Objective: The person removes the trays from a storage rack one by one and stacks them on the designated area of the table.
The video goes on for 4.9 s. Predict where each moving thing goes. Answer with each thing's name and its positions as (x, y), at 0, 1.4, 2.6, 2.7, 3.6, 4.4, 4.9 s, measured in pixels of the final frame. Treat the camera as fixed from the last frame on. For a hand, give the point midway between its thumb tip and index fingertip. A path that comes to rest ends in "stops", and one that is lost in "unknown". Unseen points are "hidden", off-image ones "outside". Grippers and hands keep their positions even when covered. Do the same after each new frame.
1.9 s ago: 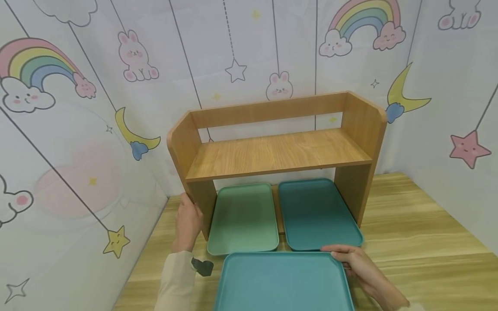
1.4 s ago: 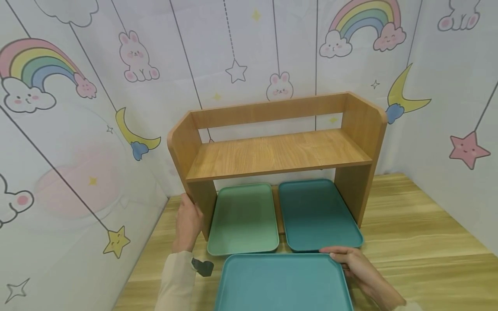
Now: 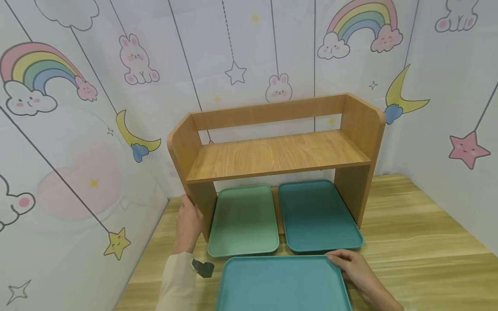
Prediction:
right hand: (320, 253) (320, 254) (344, 251) (348, 251) (351, 243) (352, 239) (353, 238)

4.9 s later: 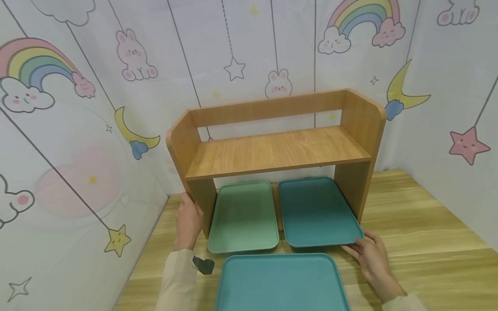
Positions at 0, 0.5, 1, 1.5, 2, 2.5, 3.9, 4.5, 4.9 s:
teal tray: (318, 212) (318, 212) (317, 210) (314, 210) (311, 211) (307, 213) (299, 224) (296, 229) (290, 236)
right hand: (353, 234) (353, 232) (354, 231) (354, 226) (354, 225) (352, 224) (349, 227) (347, 226) (342, 228)

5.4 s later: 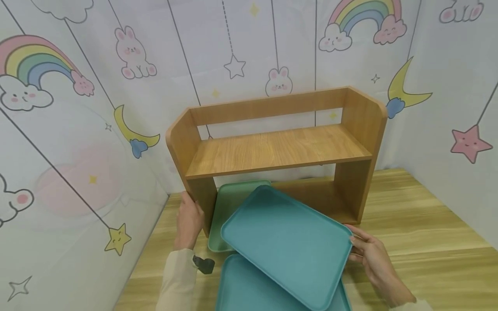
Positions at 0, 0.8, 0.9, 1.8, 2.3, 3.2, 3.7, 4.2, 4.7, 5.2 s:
teal tray: (288, 244) (285, 255) (284, 256) (281, 268) (280, 273) (280, 279) (280, 280) (282, 281) stops
right hand: (339, 227) (334, 230) (333, 230) (331, 235) (328, 237) (322, 241) (321, 244) (320, 246) (321, 247) (324, 249)

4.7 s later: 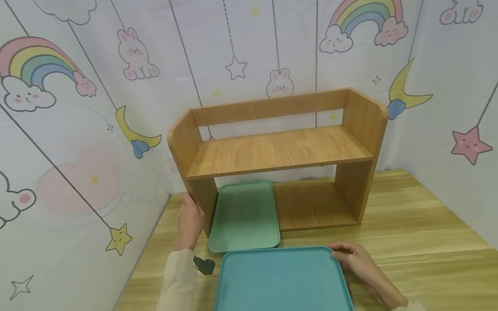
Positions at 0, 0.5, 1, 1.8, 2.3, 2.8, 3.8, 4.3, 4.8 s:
right hand: (322, 247) (325, 250) (325, 249) (317, 229) (299, 226) (287, 228) (273, 229) (271, 226) (271, 225)

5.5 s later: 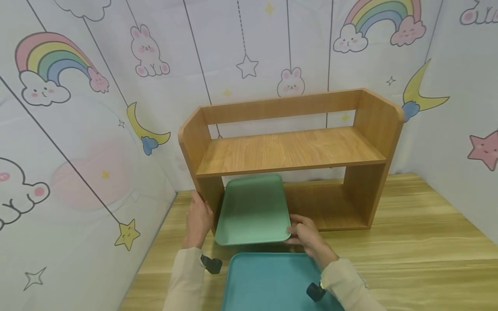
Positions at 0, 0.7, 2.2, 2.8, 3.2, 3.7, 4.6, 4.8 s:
light green tray: (254, 208) (261, 209) (273, 220) (276, 229) (277, 238) (279, 245) (281, 261) (281, 264)
right hand: (283, 221) (292, 220) (312, 223) (317, 225) (319, 226) (322, 227) (322, 231) (321, 231)

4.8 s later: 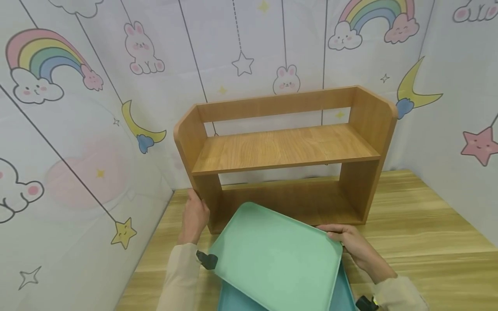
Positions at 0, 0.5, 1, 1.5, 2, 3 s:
light green tray: (277, 260) (278, 268) (281, 273) (284, 277) (287, 279) (287, 281)
right hand: (316, 228) (315, 231) (317, 234) (316, 237) stops

